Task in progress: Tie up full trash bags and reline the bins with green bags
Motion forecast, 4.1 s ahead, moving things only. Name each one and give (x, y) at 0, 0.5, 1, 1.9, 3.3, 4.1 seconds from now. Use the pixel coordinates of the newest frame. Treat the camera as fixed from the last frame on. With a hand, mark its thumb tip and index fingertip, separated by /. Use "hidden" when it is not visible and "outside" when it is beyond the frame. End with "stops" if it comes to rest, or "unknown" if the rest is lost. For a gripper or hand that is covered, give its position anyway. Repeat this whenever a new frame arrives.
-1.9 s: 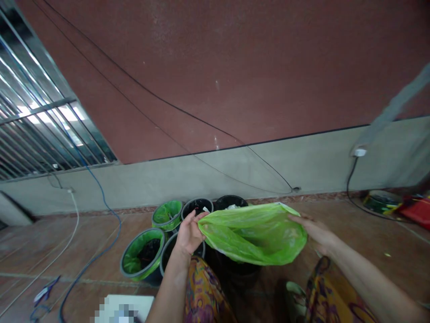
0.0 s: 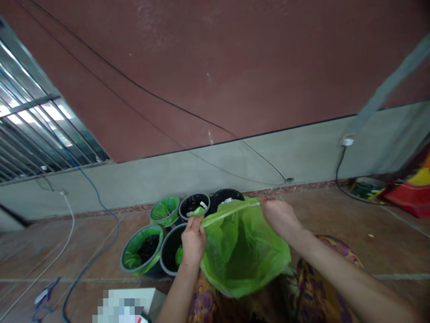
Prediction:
green plastic trash bag: (243, 249) (239, 246) (238, 246) (237, 247) (231, 237) (230, 244)
left hand: (199, 227)/(205, 217) (209, 227)/(215, 217) (213, 231)/(212, 225) (212, 232)/(218, 224) (190, 231)/(193, 222) (196, 228)/(200, 221)

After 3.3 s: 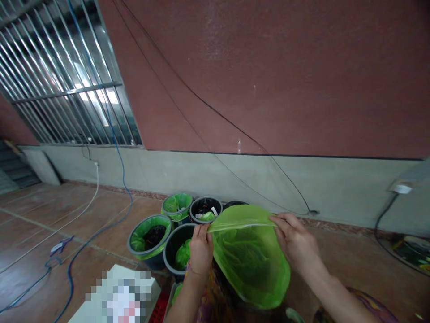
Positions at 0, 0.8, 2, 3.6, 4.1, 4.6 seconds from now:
green plastic trash bag: (250, 255) (248, 262) (251, 251) (239, 260) (241, 251) (240, 262)
left hand: (205, 233)/(210, 225) (213, 233)/(218, 227) (214, 227)/(218, 223) (225, 231)/(225, 236) (235, 230)/(234, 234) (234, 230)/(233, 233)
right hand: (279, 226)/(270, 219) (263, 230)/(251, 226) (276, 229)/(271, 218) unknown

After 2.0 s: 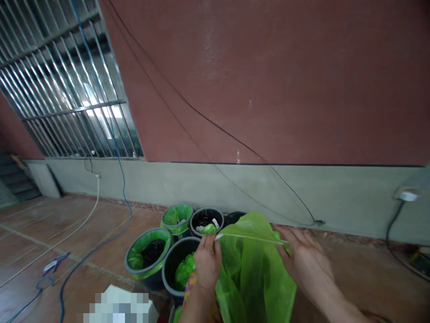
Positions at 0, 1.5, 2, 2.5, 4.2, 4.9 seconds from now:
green plastic trash bag: (254, 269) (243, 279) (245, 268) (245, 280) (253, 281) (252, 278)
left hand: (215, 242)/(219, 238) (227, 246)/(227, 252) (237, 245)/(237, 249) (236, 244)/(236, 247) (226, 257)/(228, 262) (224, 266)/(228, 269)

